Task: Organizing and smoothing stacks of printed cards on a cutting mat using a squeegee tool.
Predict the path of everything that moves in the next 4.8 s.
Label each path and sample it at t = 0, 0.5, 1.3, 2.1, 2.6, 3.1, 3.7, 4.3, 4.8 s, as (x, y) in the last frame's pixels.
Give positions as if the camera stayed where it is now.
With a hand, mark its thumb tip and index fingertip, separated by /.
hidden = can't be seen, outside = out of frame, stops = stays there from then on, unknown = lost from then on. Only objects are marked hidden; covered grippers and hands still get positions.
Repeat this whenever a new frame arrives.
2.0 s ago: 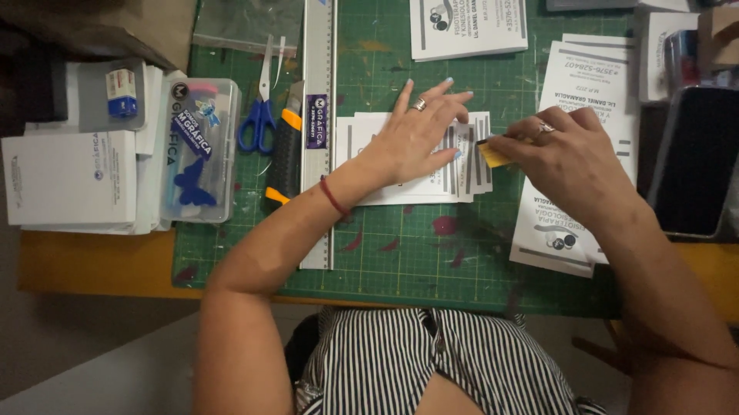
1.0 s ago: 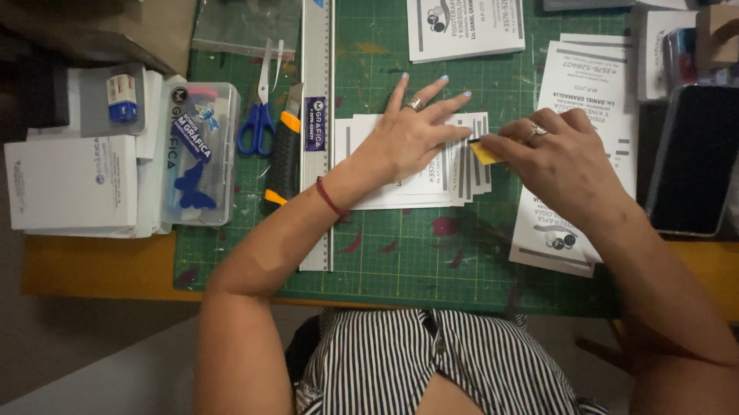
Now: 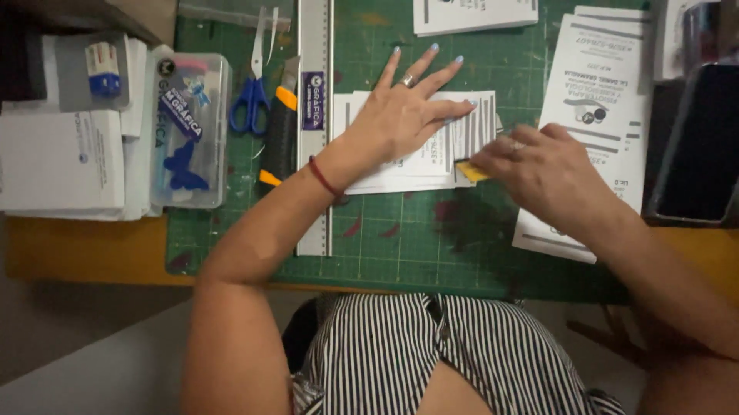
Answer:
yellow squeegee with black felt edge: (472, 172) (478, 202) (450, 134) (458, 63) (613, 33) (604, 24) outside outside outside
stack of white printed cards: (475, 10) (475, 10) (475, 10) (475, 10) (475, 10) outside outside outside (464, 0)
left hand: (456, 122)/(474, 109) (454, 124)/(473, 110) (447, 233)/(477, 193) (447, 228)/(479, 193) (449, 136)/(467, 88) outside outside outside outside
right hand: (511, 174)/(469, 161) (502, 207)/(475, 193) (460, 146)/(469, 133) (458, 78)/(474, 53) (599, 37)/(645, 2) (596, 30)/(616, 3) outside outside outside

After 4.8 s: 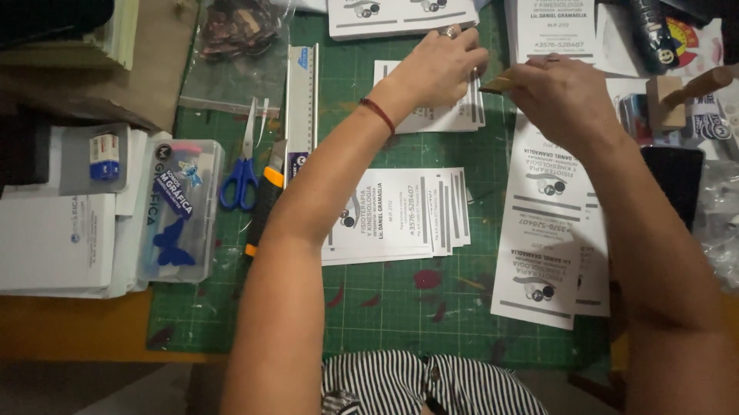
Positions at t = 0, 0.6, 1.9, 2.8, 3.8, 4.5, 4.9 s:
yellow squeegee with black felt edge: (500, 84) (474, 87) (494, 93) (493, 42) (480, 33) (478, 105) (481, 124)
left hand: (468, 74)/(477, 72) (467, 79)/(476, 72) (472, 142)/(466, 134) (467, 143)/(466, 127) (460, 135)/(462, 124) (422, 110)/(452, 90) (437, 105)/(443, 81)
right hand: (508, 86)/(503, 78) (483, 83)/(474, 79) (494, 100)/(498, 83) (493, 31)/(507, 16) (485, 32)/(503, 12) (479, 102)/(473, 103) (492, 128)/(485, 117)

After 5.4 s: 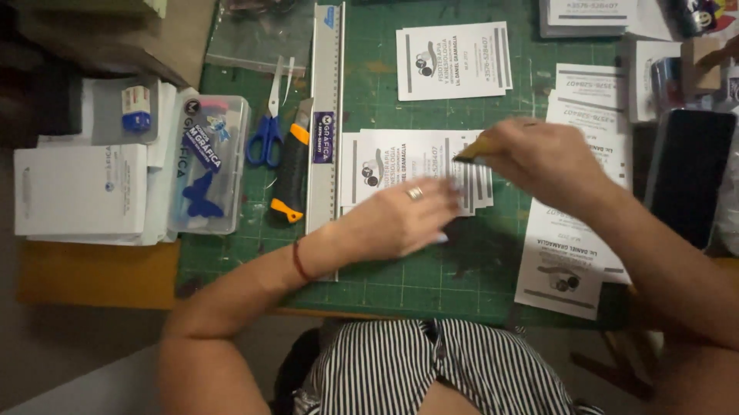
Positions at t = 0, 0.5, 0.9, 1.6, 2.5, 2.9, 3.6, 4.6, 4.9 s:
yellow squeegee with black felt edge: (478, 149) (427, 130) (474, 113) hidden hidden hidden (589, 204) stops
stack of white printed cards: (416, 172) (412, 169) (417, 168) (420, 170) (422, 174) (424, 175) (452, 140) (448, 154) (471, 93)
left hand: (446, 235)/(462, 211) (450, 257)/(468, 217) (449, 253)/(471, 215) (424, 220)/(436, 170) (432, 217)/(448, 178) (433, 218)/(447, 181) (416, 167)/(399, 96) (412, 163)/(419, 154) (404, 156)/(417, 134)
right hand: (488, 157)/(486, 150) (458, 148)/(467, 135) (485, 133)/(502, 96) (521, 144)/(519, 117) (480, 134)/(483, 148) (475, 139)/(474, 135) (495, 129)/(495, 122) (489, 155)/(493, 149) (501, 74)/(503, 79)

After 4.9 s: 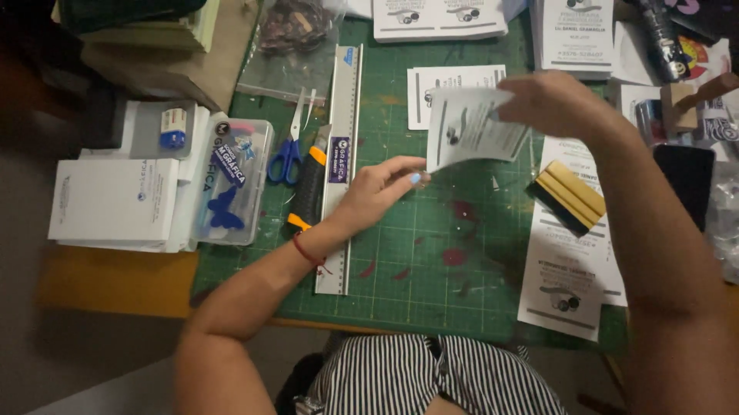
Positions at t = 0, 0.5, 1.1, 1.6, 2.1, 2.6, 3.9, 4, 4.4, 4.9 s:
stack of white printed cards: (476, 127) (467, 101) (463, 106) (488, 154) (465, 152) (465, 175) (460, 181) (459, 175) (453, 166) (467, 188)
left hand: (415, 180)/(427, 161) (414, 183)/(429, 172) (417, 185)/(431, 168) (456, 203)/(450, 156) (431, 171)/(435, 155) (444, 188)/(437, 136) (447, 198)/(451, 203) (446, 201)/(452, 196) (440, 182)/(456, 188) (436, 185)/(449, 171)
right hand: (503, 111)/(505, 115) (483, 91)/(481, 82) (493, 92)/(487, 67) (486, 193)/(475, 171) (475, 197)/(493, 127) (476, 190)/(486, 144) (494, 163)/(497, 140) (497, 167)/(495, 150) (486, 194)/(487, 194) (489, 201)/(528, 187)

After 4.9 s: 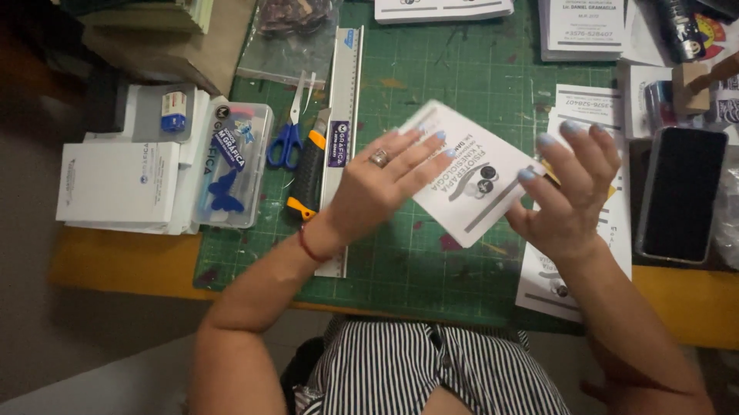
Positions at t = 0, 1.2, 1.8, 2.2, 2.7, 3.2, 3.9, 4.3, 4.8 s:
stack of white printed cards: (464, 173) (484, 149) (454, 183) (458, 191) (454, 184) (452, 182) (452, 183) (443, 171) (445, 166)
left hand: (434, 170)/(446, 156) (466, 218)/(444, 131) (452, 200)/(458, 205) (457, 206)/(464, 214) (449, 202)/(462, 197) (449, 203)/(461, 195) (448, 201)/(461, 194) (440, 193)/(451, 185) (441, 189)/(447, 183)
right hand: (486, 186)/(525, 171) (512, 180)/(506, 161) (490, 170)/(487, 132) (485, 169)/(484, 136) (725, 216)/outside (674, 259)/(714, 242) (700, 242)/(689, 206) (479, 158)/(480, 121) (495, 153)/(487, 136)

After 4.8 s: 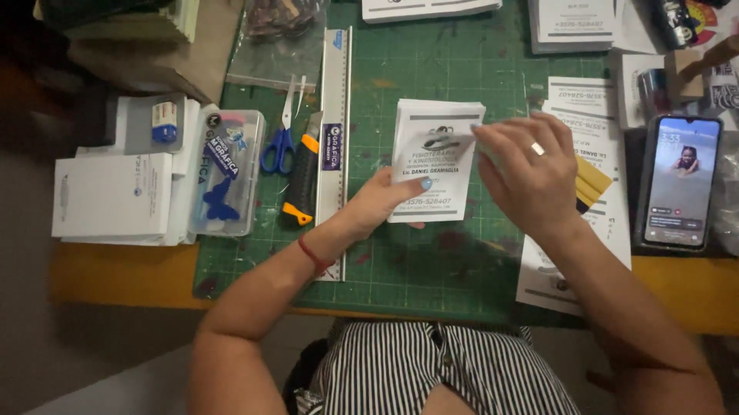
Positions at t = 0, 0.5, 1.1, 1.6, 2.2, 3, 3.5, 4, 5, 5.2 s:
stack of white printed cards: (435, 161) (422, 147) (403, 132) (427, 167) (426, 168) (330, 97) (354, 111) (422, 160) (415, 159) (363, 115)
single white printed card: (436, 168) (488, 130) (457, 170) (457, 170) (457, 170) (457, 170) hidden hidden hidden hidden
single white printed card: hidden hidden hidden hidden (423, 187) (500, 165) (451, 171) (457, 201) stops
single white printed card: hidden hidden hidden hidden hidden hidden hidden hidden (451, 159) (529, 121)
left hand: (433, 184)/(439, 179) (415, 153)/(428, 168) (396, 144)/(407, 158) (411, 185)/(424, 192) (417, 187)/(430, 184) (330, 118)/(342, 102) (350, 127)/(369, 131) (405, 183)/(418, 182) (406, 176)/(423, 180) (366, 144)/(382, 145)
right hand: (485, 146)/(475, 129) (536, 103)/(541, 96) (503, 130)/(506, 94) (490, 132)/(485, 104) (476, 150)/(479, 154) (526, 117)/(524, 97) (471, 131)/(464, 113) (462, 145)/(467, 113) (516, 128)/(515, 126) (565, 97)/(574, 92)

